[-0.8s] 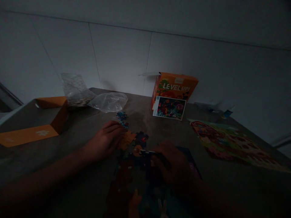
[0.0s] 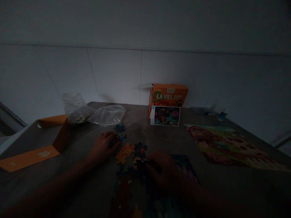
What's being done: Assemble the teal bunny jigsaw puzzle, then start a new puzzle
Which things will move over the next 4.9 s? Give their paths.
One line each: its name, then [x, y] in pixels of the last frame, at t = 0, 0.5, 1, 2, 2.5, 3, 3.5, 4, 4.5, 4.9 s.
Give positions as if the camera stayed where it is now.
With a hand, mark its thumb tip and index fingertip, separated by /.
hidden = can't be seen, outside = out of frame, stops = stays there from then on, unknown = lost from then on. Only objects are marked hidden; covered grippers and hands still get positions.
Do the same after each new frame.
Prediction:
blue puzzle piece: [143, 160] [147, 160] [150, 155] [152, 153] [152, 153] [152, 153] [152, 154] [151, 153] [144, 154] hidden
dark puzzle piece with orange patch: hidden hidden hidden hidden hidden hidden [126, 127] [143, 153] [138, 148] [136, 176]
left hand: [120, 142]/[119, 137] [118, 141]/[119, 139] [118, 141]/[114, 137] [108, 133]/[109, 134] [112, 130]/[109, 130] [124, 128]/[122, 126] [124, 131]/[122, 130] [136, 153]/[140, 151] [141, 155]/[134, 155] [138, 155]/[137, 164]
right hand: [149, 164]/[147, 166] [149, 163]/[148, 165] [149, 155]/[148, 158] [149, 156]/[147, 155] [149, 155]/[146, 155] [150, 155]/[147, 155] [149, 155]/[147, 155] [150, 154]/[147, 153] [150, 156]/[147, 147] [144, 173]/[138, 176]

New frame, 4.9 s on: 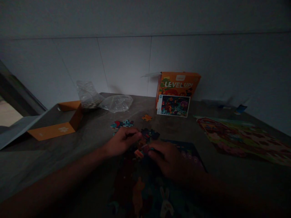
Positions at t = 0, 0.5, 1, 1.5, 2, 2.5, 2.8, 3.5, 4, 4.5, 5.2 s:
partly assembled teal bunny puzzle: [159, 183] [159, 183] [159, 183] [159, 183] [159, 183] [159, 183] [169, 168] [176, 159] [167, 164] stops
dark puzzle piece with orange patch: [140, 153] [139, 167] [139, 171] [148, 160] stops
left hand: [143, 135]/[142, 144] [142, 149]/[144, 153] [143, 147]/[145, 153] [143, 148]/[145, 153] [143, 147]/[145, 153] [143, 148]/[145, 153] [141, 145]/[145, 151] [133, 130]/[134, 129] [137, 138]/[139, 133] [135, 134]/[132, 129] [133, 133]/[133, 127]
right hand: [148, 151]/[142, 154] [145, 158]/[135, 155] [140, 163]/[137, 159] [138, 173]/[137, 164] [138, 173]/[138, 164] [140, 171]/[142, 163] [129, 207]/[125, 192] [151, 197]/[139, 187] [157, 207]/[144, 196] [160, 135]/[157, 126] [161, 134]/[157, 130]

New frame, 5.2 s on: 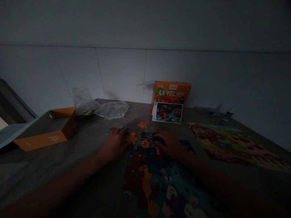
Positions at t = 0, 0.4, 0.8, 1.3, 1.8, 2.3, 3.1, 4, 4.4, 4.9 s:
joined orange puzzle pieces: [131, 138] [128, 136] [124, 138] [127, 137] [132, 136] stops
left hand: [129, 141]/[128, 134] [125, 132]/[127, 130] [119, 131]/[123, 128] [123, 132]/[127, 129] [125, 132]/[129, 129] [125, 133]/[129, 130] [141, 148]/[144, 136] [143, 160]/[148, 149] [144, 161]/[146, 156] [142, 159]/[145, 155]
right hand: [156, 141]/[153, 137] [156, 142]/[151, 137] [155, 140]/[152, 136] [156, 138]/[155, 131] [153, 131]/[154, 129] unknown

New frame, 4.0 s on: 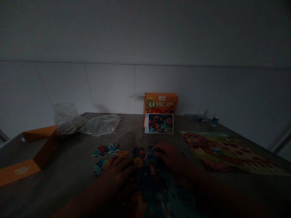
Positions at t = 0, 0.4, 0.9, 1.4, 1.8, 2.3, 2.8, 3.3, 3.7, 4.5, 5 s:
blue puzzle piece: hidden hidden hidden hidden hidden hidden [141, 176] [141, 171] [134, 174] [135, 169] [162, 150]
left hand: [136, 184]/[141, 170] [137, 186]/[139, 178] [135, 183]/[139, 178] [135, 184]/[140, 176] [134, 183]/[139, 177] [134, 182]/[139, 175] [131, 171]/[136, 163] [133, 175]/[138, 172] [131, 168]/[134, 165] [129, 164]/[128, 164] [108, 157]/[111, 148]
right hand: [156, 153]/[151, 152] [155, 151]/[149, 149] [154, 155]/[146, 151] [153, 157]/[147, 153] [152, 160]/[148, 155] [152, 164]/[147, 152] [140, 179]/[134, 171] [143, 176]/[138, 165] [143, 177]/[143, 181] [142, 178]/[139, 179] [163, 148]/[159, 147]

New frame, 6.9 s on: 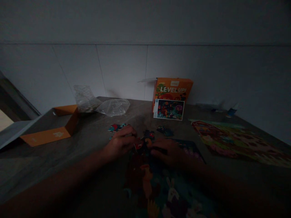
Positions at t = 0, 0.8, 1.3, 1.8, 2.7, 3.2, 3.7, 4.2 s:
partly assembled teal bunny puzzle: [166, 177] [166, 177] [166, 177] [175, 184] [176, 187] stops
dark puzzle piece with red flower: [139, 146] [144, 152] [147, 153] [158, 164] [131, 151] [128, 162] [127, 171] [127, 171]
left hand: [138, 141]/[141, 145] [138, 145]/[144, 137] [134, 147]/[136, 144] [138, 155]/[142, 151] [134, 150]/[133, 151] [130, 159]/[128, 163] [132, 165]/[131, 161] [133, 178]/[131, 176]
right hand: [152, 150]/[148, 149] [151, 151]/[148, 150] [151, 153]/[143, 148] [160, 164]/[154, 161] [151, 150]/[147, 150] [151, 151]/[147, 152] stops

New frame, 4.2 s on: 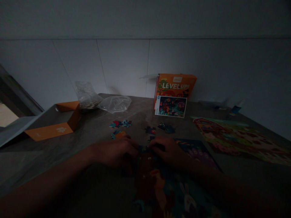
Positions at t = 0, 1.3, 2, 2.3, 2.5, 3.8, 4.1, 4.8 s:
joined orange puzzle pieces: [121, 136] [121, 136] [121, 136] [125, 138] [137, 135] hidden hidden hidden
left hand: [134, 172]/[132, 171] [133, 158]/[136, 151] [128, 139]/[120, 133] [131, 138]/[127, 132] [138, 141]/[138, 131] [132, 146]/[144, 146] [135, 146]/[139, 145] [131, 139]/[130, 141]
right hand: [153, 148]/[148, 149] [153, 148]/[148, 149] [153, 149]/[148, 152] [153, 149]/[148, 151] [151, 149]/[147, 145] [149, 148]/[146, 149] [150, 150]/[148, 152] [146, 174]/[143, 155]

